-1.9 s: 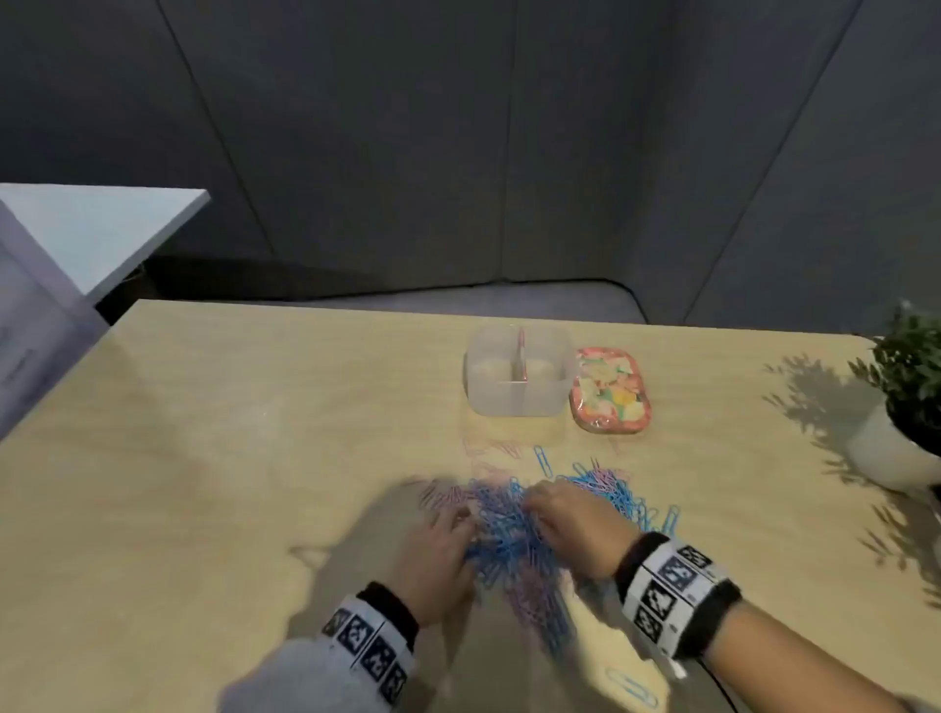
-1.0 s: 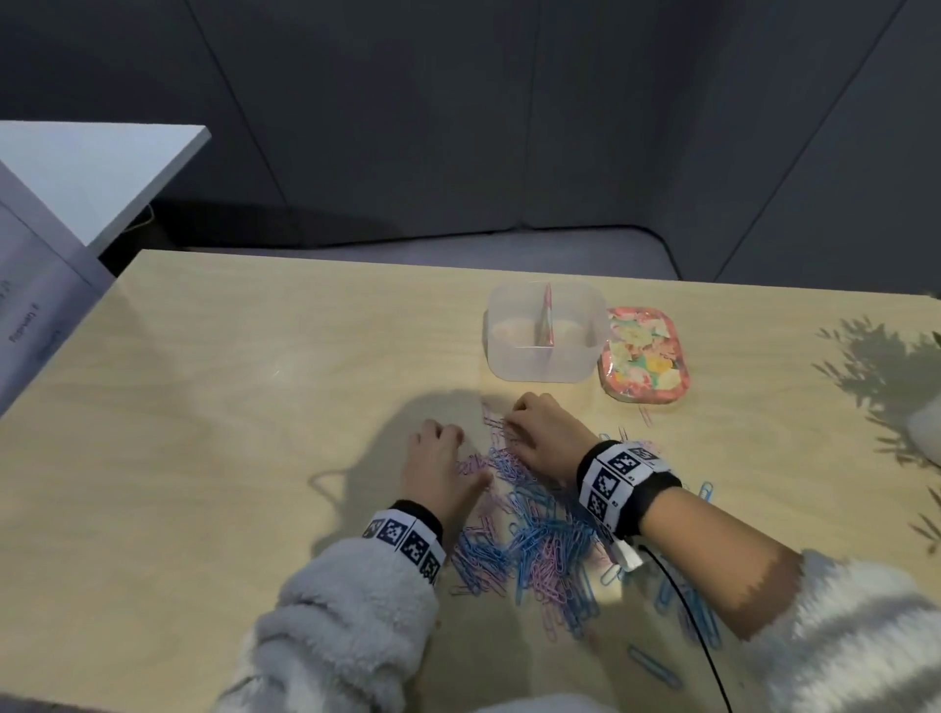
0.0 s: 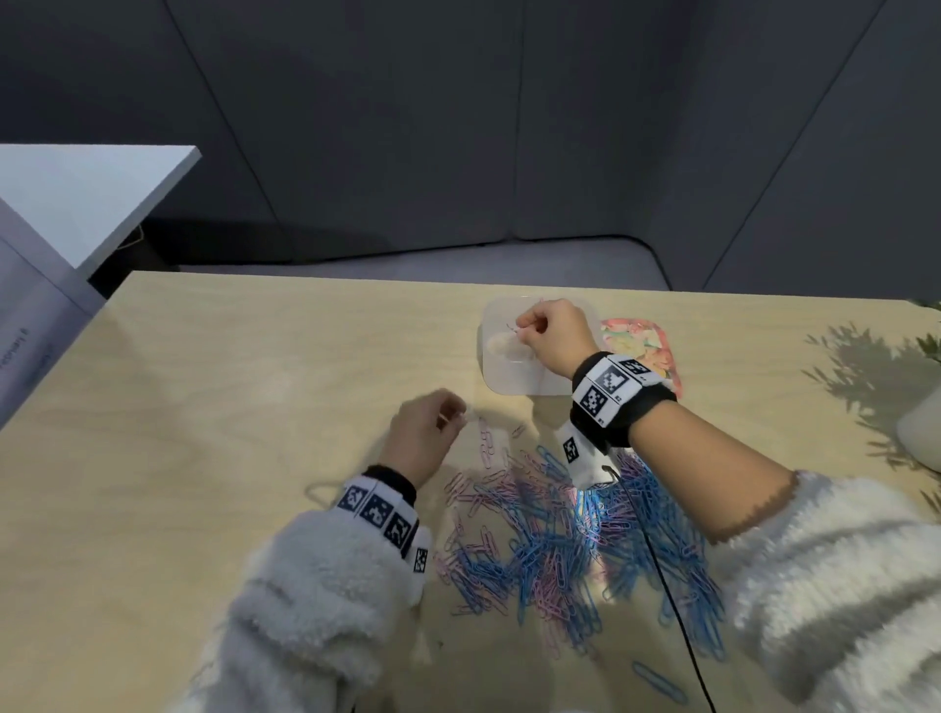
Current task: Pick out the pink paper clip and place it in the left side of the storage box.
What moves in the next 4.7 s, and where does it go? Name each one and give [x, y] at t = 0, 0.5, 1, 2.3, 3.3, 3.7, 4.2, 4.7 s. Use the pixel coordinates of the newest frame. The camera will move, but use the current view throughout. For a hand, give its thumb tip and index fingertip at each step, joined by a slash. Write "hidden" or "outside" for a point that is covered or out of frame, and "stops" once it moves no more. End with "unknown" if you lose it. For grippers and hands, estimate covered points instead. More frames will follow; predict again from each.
pink paper clip: [468, 416] [510, 335] hidden hidden hidden hidden hidden hidden
pink paper clip: hidden hidden hidden hidden hidden hidden [535, 481] [551, 378]
pink paper clip: hidden hidden hidden hidden hidden hidden [502, 489] [464, 413]
left hand: [464, 413]/[465, 409] [507, 333]/[511, 324] [492, 448]/[503, 430] [508, 424]/[509, 428] [493, 505]/[484, 502] [509, 489]/[503, 479] [499, 483]/[494, 483] [459, 423]/[474, 417]
right hand: [527, 330]/[519, 327] [560, 384]/[542, 387] [512, 474]/[519, 461] [539, 316]/[525, 323] [563, 472]/[560, 472] [533, 485]/[544, 479] [540, 474]/[536, 477] [551, 371]/[552, 370]

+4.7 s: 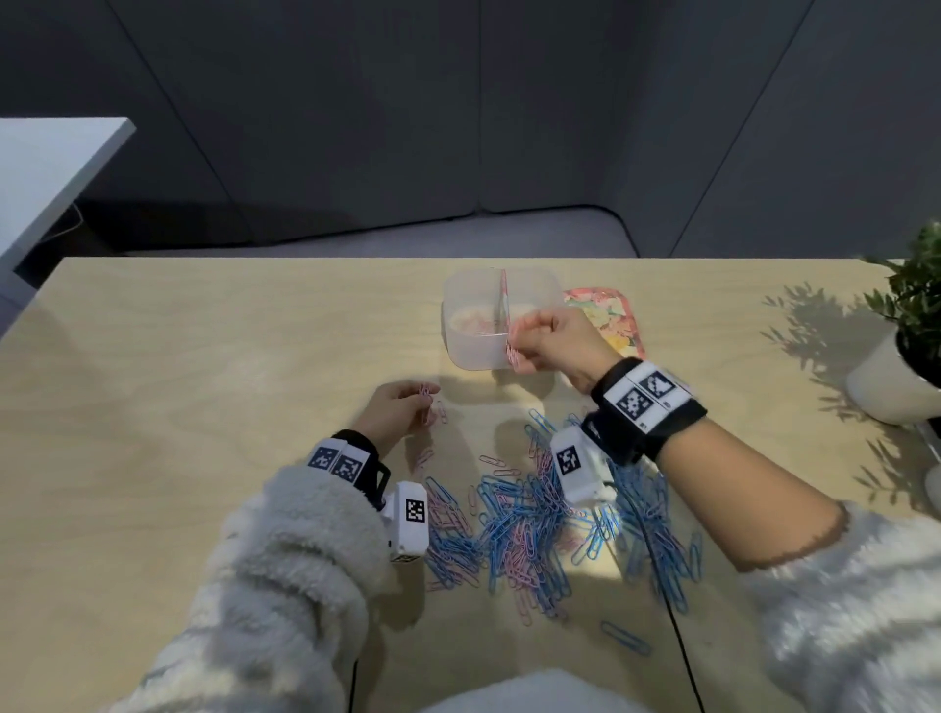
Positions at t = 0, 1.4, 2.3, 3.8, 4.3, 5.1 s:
left hand: [425, 401]/[440, 395] [491, 311]/[481, 311] [420, 499]/[415, 496] [419, 480]/[419, 475] [421, 468]/[420, 468] [437, 495]/[436, 488]
right hand: [513, 343]/[513, 342] [513, 466]/[500, 458] [442, 458]/[435, 461] [462, 398]/[461, 398] [483, 302]/[480, 293] [492, 509]/[488, 510]

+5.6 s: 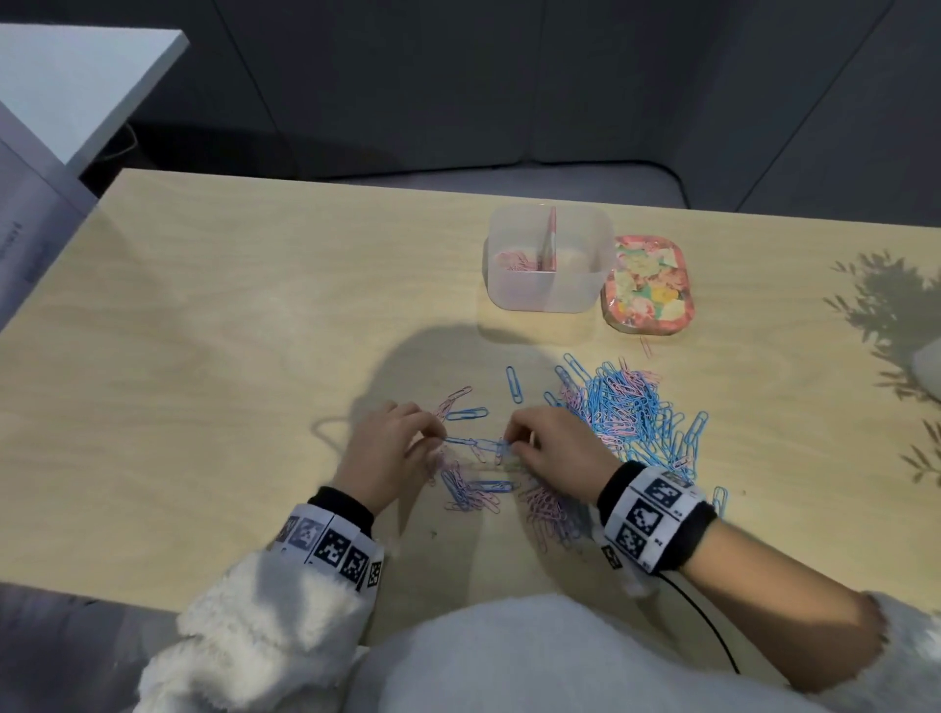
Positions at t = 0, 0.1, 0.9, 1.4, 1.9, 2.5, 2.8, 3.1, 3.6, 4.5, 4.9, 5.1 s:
blue paper clip: [459, 441] [436, 435] [359, 434] stops
blue paper clip: hidden hidden [410, 423] [410, 423] [410, 423] [410, 422] [384, 428] stops
bunch of pink paper clips: hidden hidden hidden hidden hidden hidden [455, 463] [455, 463] [468, 449] [478, 428] [465, 430] [464, 433]
left hand: [438, 439]/[442, 441] [419, 435]/[420, 437] [449, 495]/[452, 492] [456, 486]/[454, 490] [454, 457]/[455, 456] [421, 458]/[423, 442] [389, 458]/[386, 446] [463, 505]/[440, 470] [491, 496]/[453, 398] [489, 493]/[476, 405] [455, 470]/[451, 413] [459, 446]/[459, 419]
right hand: [515, 442]/[510, 443] [532, 425]/[528, 427] [559, 429]/[553, 430] [472, 401]/[470, 395] [569, 382]/[561, 376] [481, 461]/[481, 463] [568, 413]/[566, 404] [514, 457]/[501, 432] [526, 442]/[516, 430] [480, 439]/[476, 412] [469, 462]/[471, 417] [469, 434]/[467, 422]

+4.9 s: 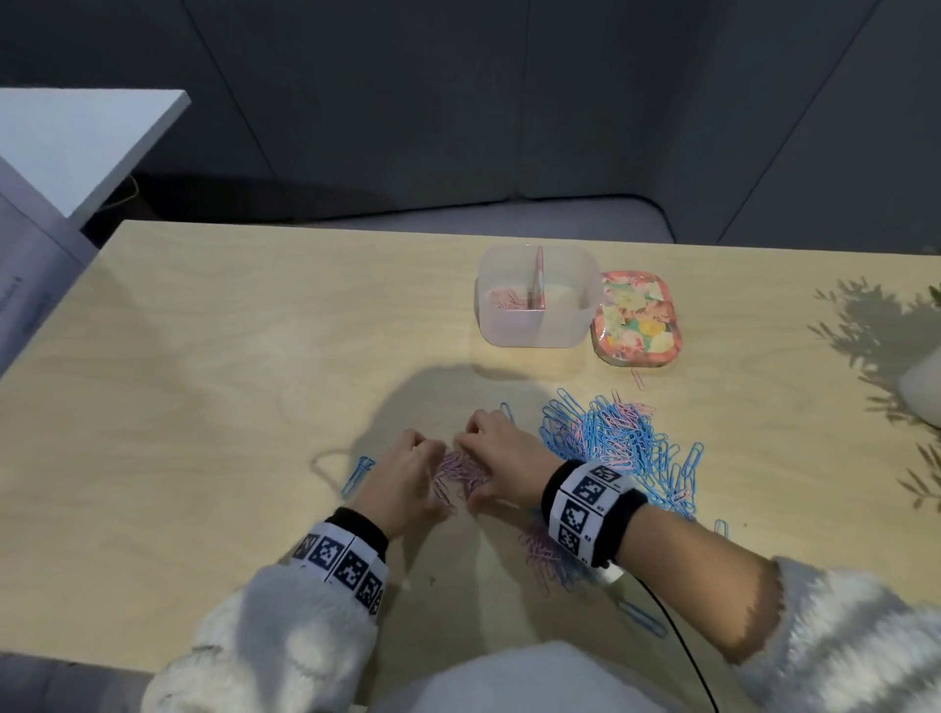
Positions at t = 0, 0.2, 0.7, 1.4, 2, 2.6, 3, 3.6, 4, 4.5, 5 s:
bunch of pink paper clips: [460, 470] [459, 473] [460, 466] [500, 305] hidden hidden hidden hidden hidden hidden hidden
bunch of pink paper clips: hidden hidden hidden hidden [546, 540] [546, 540] [546, 540] [546, 540] [546, 540] [546, 540] [570, 522]
left hand: [451, 512]/[446, 453] [455, 487]/[455, 459] [457, 460]/[457, 455] [496, 312]/[495, 319] [502, 344]/[503, 349] [479, 454]/[473, 449] [508, 457]/[479, 455] [490, 466]/[483, 470] [486, 449]/[482, 449] [506, 290]/[513, 304] [558, 549]/[544, 516]
right hand: [466, 503]/[466, 456] [464, 474]/[463, 462] [492, 421]/[489, 415] [547, 270]/[531, 269] [540, 438]/[531, 436] [521, 482]/[513, 479] [539, 447]/[536, 454] [526, 276]/[512, 280] [550, 458]/[543, 453] [602, 473]/[588, 469] [595, 533]/[585, 532]

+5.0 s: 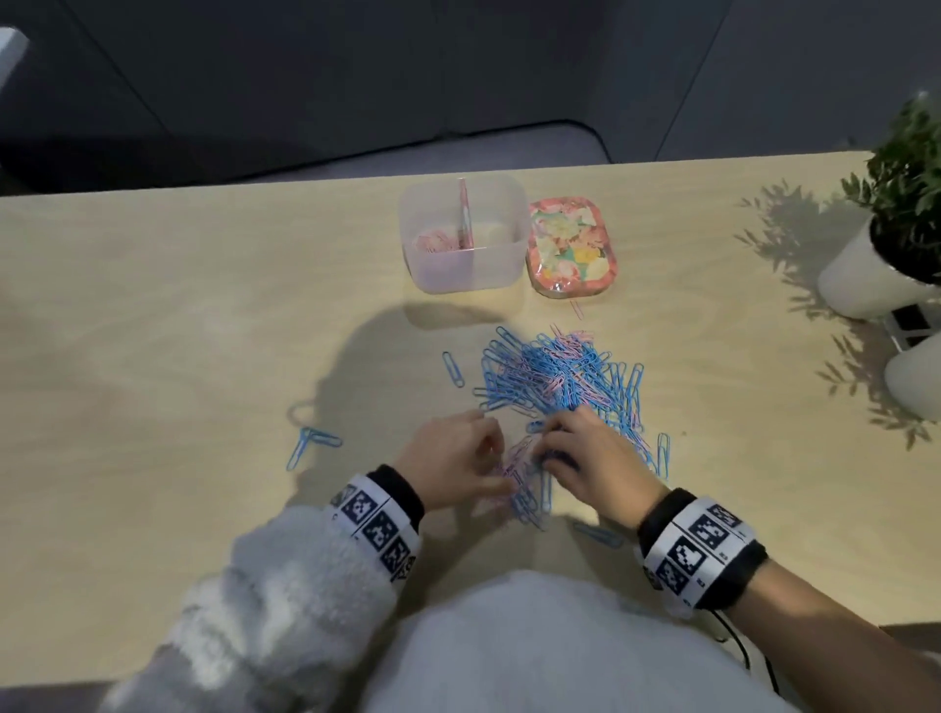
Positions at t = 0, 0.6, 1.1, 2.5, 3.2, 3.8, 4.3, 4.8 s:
bunch of pink paper clips: [519, 460] [504, 466] hidden [487, 466] [487, 468] [475, 454] [437, 219] [450, 234]
left hand: [512, 487]/[496, 458] [489, 487]/[484, 474] [515, 480]/[514, 471] [477, 481]/[465, 454] [482, 506]/[465, 454] [453, 454]/[454, 451] [446, 434]/[450, 427] [428, 228]/[432, 223]
right hand: [547, 465]/[538, 466] [518, 487]/[521, 483] [560, 437]/[565, 441] [507, 467]/[502, 454] [500, 507]/[492, 437] [497, 443]/[492, 442] [440, 224]/[443, 220] [473, 200]/[451, 209]

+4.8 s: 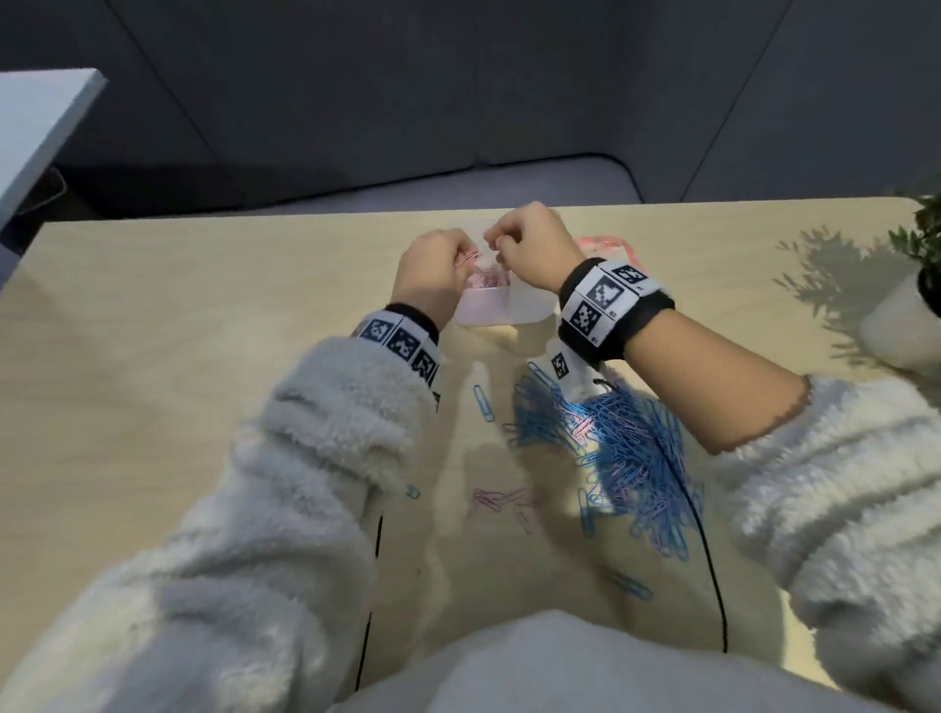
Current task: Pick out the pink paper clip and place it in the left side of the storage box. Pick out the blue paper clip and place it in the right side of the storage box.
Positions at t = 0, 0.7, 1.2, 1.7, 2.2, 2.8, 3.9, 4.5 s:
small bunch of pink paper clips: [500, 500] [500, 500] [505, 505] [477, 497] hidden hidden [496, 272] hidden
left hand: [468, 266]/[472, 261] [485, 455]/[489, 436] [493, 515]/[495, 501] [467, 501]/[469, 493] [472, 511]/[472, 515] [470, 499]/[464, 503] [482, 268]/[489, 270] [503, 422]/[503, 418]
right hand: [512, 241]/[490, 248] [525, 518]/[540, 493] [522, 501]/[511, 502] [532, 486]/[520, 489] [491, 238]/[482, 249] [569, 374]/[556, 383] [608, 416]/[587, 408] [591, 430]/[576, 422]

